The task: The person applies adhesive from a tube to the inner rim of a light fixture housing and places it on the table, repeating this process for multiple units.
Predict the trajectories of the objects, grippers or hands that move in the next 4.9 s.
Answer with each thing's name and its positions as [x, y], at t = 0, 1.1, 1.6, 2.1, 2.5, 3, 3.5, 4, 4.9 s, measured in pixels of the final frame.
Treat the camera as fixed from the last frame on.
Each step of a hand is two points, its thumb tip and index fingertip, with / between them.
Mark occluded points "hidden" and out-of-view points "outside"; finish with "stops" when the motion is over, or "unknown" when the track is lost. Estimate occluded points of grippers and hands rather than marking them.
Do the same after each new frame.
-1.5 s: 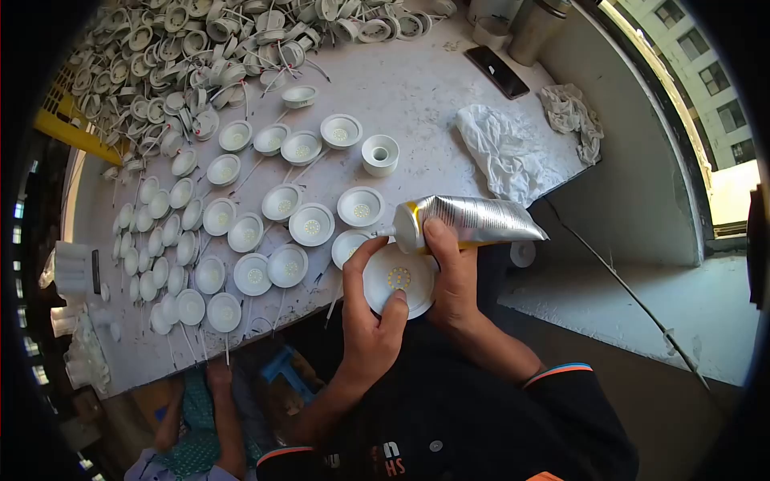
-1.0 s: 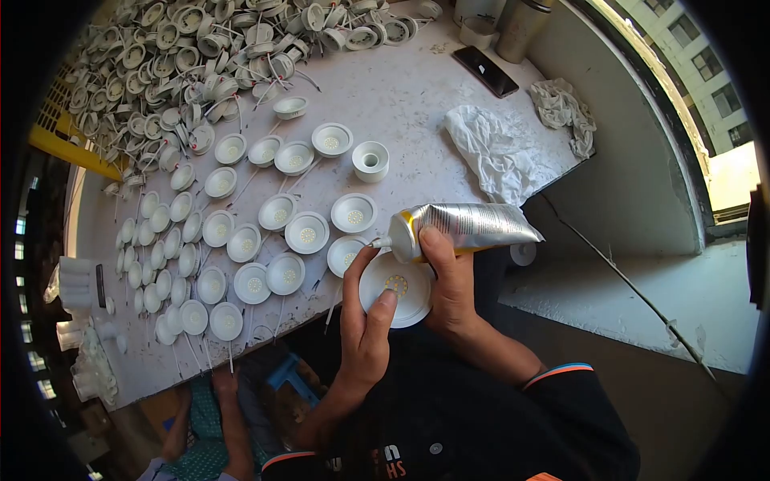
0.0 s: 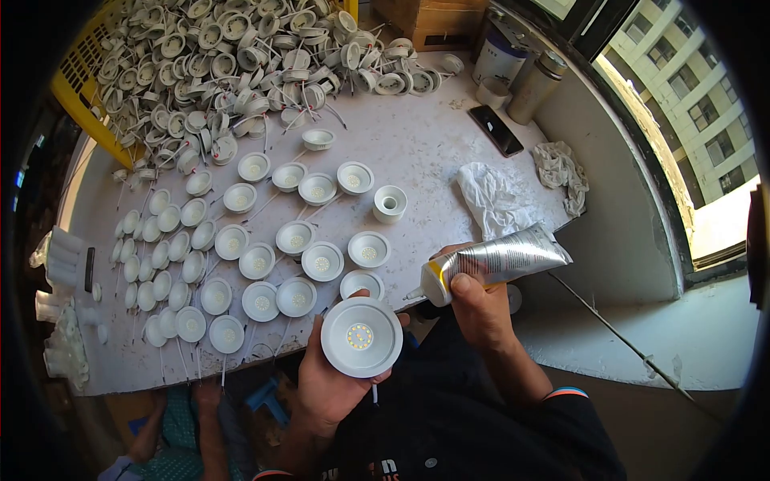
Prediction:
silver adhesive tube: [496, 260] [484, 315] [476, 340] [470, 340] [485, 337] [498, 346] [509, 365] [521, 367] [505, 298]
white round light housing: [361, 337] [389, 352] [388, 348] [379, 350] [372, 348] [364, 353] [366, 362] [360, 374] [230, 351]
left hand: [314, 314]/[366, 296] [338, 325]/[403, 335] [341, 324]/[399, 335] [333, 326]/[390, 334] [323, 333]/[387, 326] [344, 390]/[347, 305] [406, 378]/[291, 357] [390, 372]/[283, 454] [231, 357]/[243, 283]
right hand: [455, 277]/[443, 255] [403, 333]/[398, 310] [392, 336]/[392, 307] [388, 336]/[385, 307] [394, 330]/[397, 309] [395, 336]/[406, 317] [399, 349]/[408, 330] [405, 362]/[411, 350] [471, 331]/[437, 289]

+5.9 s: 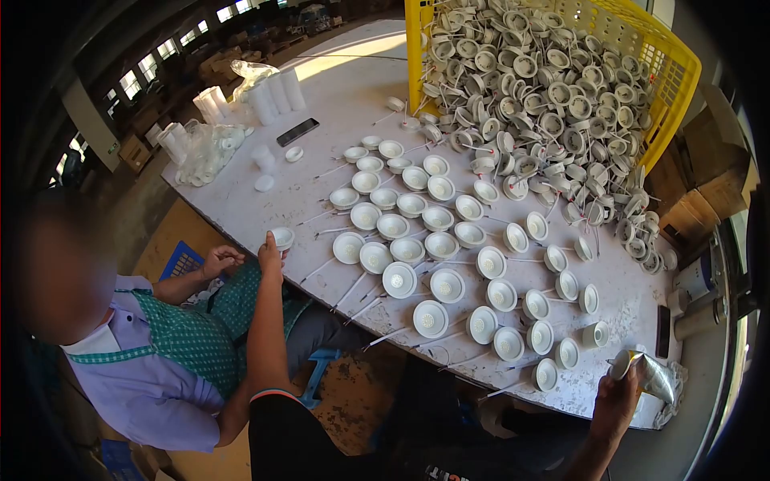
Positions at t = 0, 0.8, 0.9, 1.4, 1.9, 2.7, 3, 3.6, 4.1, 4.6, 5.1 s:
silver adhesive tube: [645, 374] [645, 374] [645, 372] [648, 380] [652, 401] [666, 431] [660, 431] [651, 437] [655, 438] [658, 440] [662, 445]
white round light housing: [280, 239] [239, 266] stops
white round light housing: [344, 198] [344, 198] [344, 198] [330, 193] [380, 232] [597, 424] [597, 429] [595, 432] [593, 430] [594, 425] [604, 420]
left hand: [269, 231]/[281, 240] [335, 194]/[323, 193] [334, 196]/[323, 196] [318, 192]/[308, 196] [362, 224]/[382, 230] [590, 391]/[611, 419] [590, 393]/[610, 428] [588, 396]/[609, 431] [586, 395]/[606, 430] [582, 391]/[605, 421] [593, 412]/[597, 393]
right hand: [635, 369]/[634, 353] [638, 370]/[640, 355] [637, 368]/[637, 354] [638, 371]/[638, 360] [637, 394]/[631, 385] [642, 424]/[650, 409] [631, 424]/[633, 416] [618, 425]/[625, 413] [620, 428]/[634, 411] [625, 417]/[641, 405] [630, 420]/[647, 407]

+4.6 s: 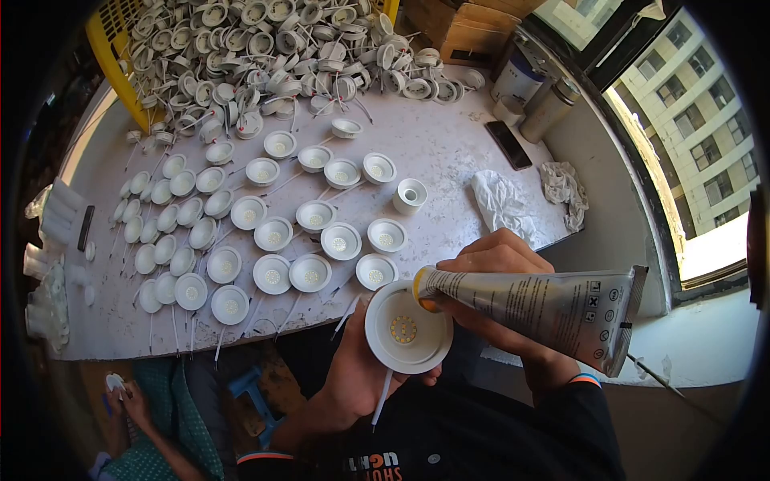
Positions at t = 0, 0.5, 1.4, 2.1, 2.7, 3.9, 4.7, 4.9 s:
silver adhesive tube: [532, 308] [545, 315] [556, 358] [552, 290] [477, 236] [397, 196] [382, 213] [396, 210]
white round light housing: [408, 327] [397, 325] [382, 351] [373, 325] [210, 277] [105, 368] stops
white round light housing: [132, 230] [132, 230] [132, 230] [132, 230] [132, 230] [132, 230] [127, 232] [100, 231]
left hand: [352, 298]/[429, 309] [345, 335]/[384, 284] [354, 414]/[321, 387] [400, 360]/[284, 398] [197, 293]/[221, 261] [106, 266]/[100, 263] [122, 232]/[121, 244] [97, 228]/[104, 241]
right hand: [433, 305]/[441, 278] [435, 311]/[447, 281] [444, 339]/[459, 325] [451, 350]/[457, 326] [444, 248]/[431, 225] [359, 204]/[371, 183] [333, 223]/[353, 202] [347, 228]/[353, 207]

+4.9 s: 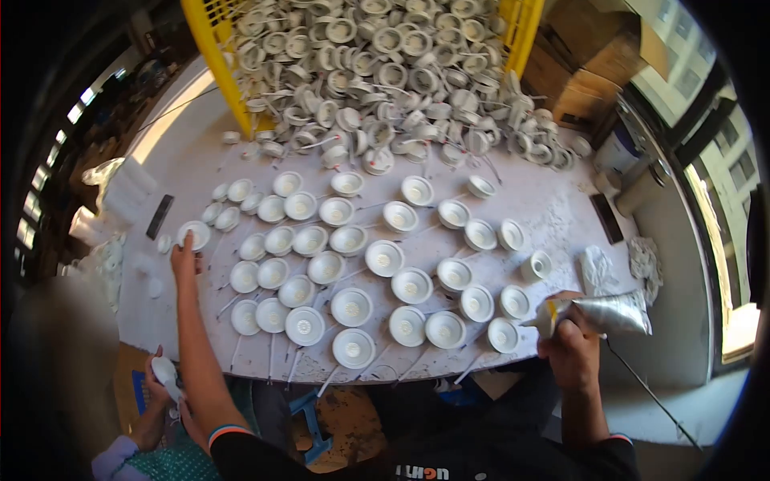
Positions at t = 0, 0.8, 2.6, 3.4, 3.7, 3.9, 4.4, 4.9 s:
silver adhesive tube: [598, 315] [656, 339] [649, 372] [651, 374] [655, 374] [657, 374] [658, 382] [660, 388]
white round light housing: [192, 236] [541, 363] [563, 382] [562, 383] [561, 379] [560, 377] [563, 383] [557, 385]
left hand: [190, 231]/[194, 246] [519, 345]/[562, 352] [544, 356]/[591, 376] [545, 354]/[591, 374] [544, 357]/[589, 372] [537, 364]/[586, 365] [539, 372]/[589, 369] [527, 374]/[573, 362]
right hand: [566, 326]/[553, 300] [625, 351]/[622, 330] [598, 374]/[612, 348] [598, 372]/[615, 348] [606, 368]/[620, 347] [609, 368]/[625, 348] [610, 376]/[627, 353] [613, 377]/[632, 356]

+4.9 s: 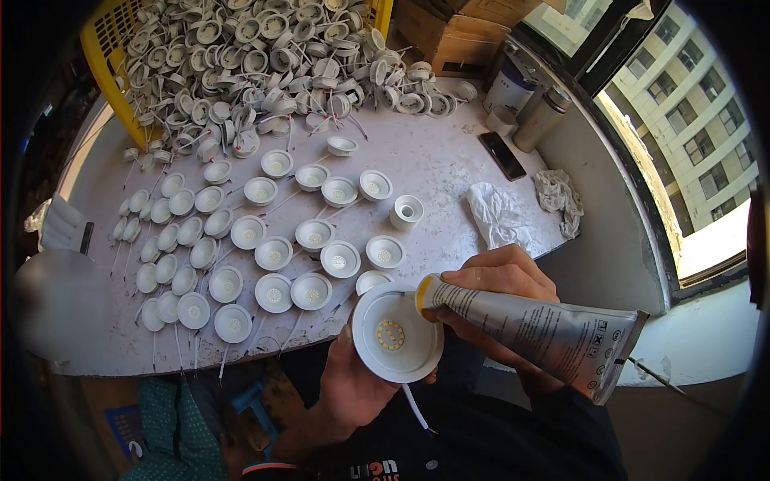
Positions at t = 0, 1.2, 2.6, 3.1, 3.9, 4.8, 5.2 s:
silver adhesive tube: [534, 331] [531, 350] [461, 281] [431, 284] [283, 101] [175, 48] [607, 119]
white round light housing: [397, 333] [377, 347] [231, 315] [133, 368] hidden hidden hidden
white round light housing: [119, 228] [119, 228] [119, 228] [119, 228] [119, 228] [85, 216] [230, 182]
left hand: [320, 317]/[403, 302] [406, 342]/[331, 356] [208, 328]/[235, 298] [122, 381]/[134, 364] [95, 268]/[95, 266] [84, 221]/[91, 228] [175, 198]/[246, 179]
right hand: [438, 316]/[452, 283] [424, 332]/[430, 316] [420, 293]/[405, 265] [413, 287]/[381, 255] [256, 112]/[275, 106] [149, 70]/[193, 69] [587, 113]/[539, 105]

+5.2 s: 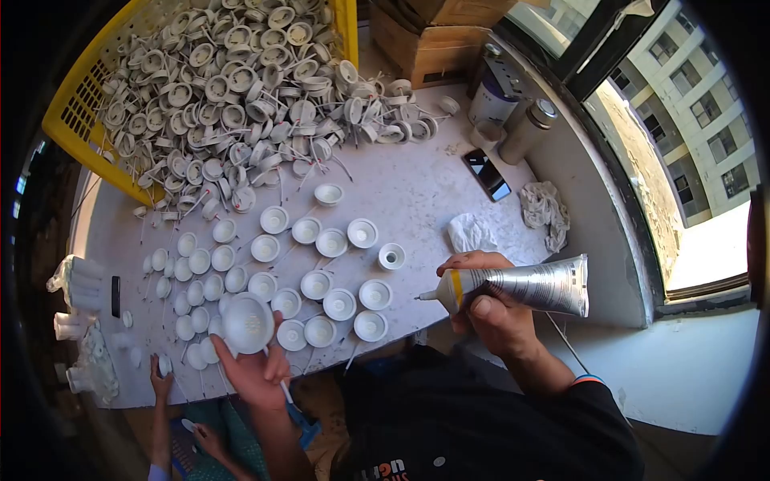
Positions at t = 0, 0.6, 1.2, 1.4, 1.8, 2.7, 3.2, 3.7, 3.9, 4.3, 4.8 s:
silver adhesive tube: [515, 287] [622, 314] [593, 320] [589, 323] [595, 328] [606, 349] [607, 351] [599, 349] [600, 362] [599, 374] [592, 403]
white round light housing: [247, 323] [506, 328] [486, 340] [483, 343] [487, 348] [473, 360] [455, 353] [440, 352] [441, 362] [439, 376] [433, 389]
left hand: [214, 336]/[254, 308] [449, 302]/[521, 308] [431, 307]/[507, 335] [432, 310]/[507, 339] [437, 316]/[508, 343] [409, 333]/[493, 341] [391, 338]/[471, 330] [403, 395]/[409, 304] [435, 415]/[403, 308] [477, 396]/[392, 363] [472, 378]/[397, 416]
right hand: [479, 305]/[456, 264] [576, 328]/[577, 289] [521, 336]/[526, 298] [517, 338]/[520, 300] [516, 341]/[521, 303] [513, 346]/[530, 316] [512, 354]/[530, 315] [493, 351]/[509, 326] [492, 366]/[509, 335] [490, 376]/[507, 342] [474, 404]/[493, 379]

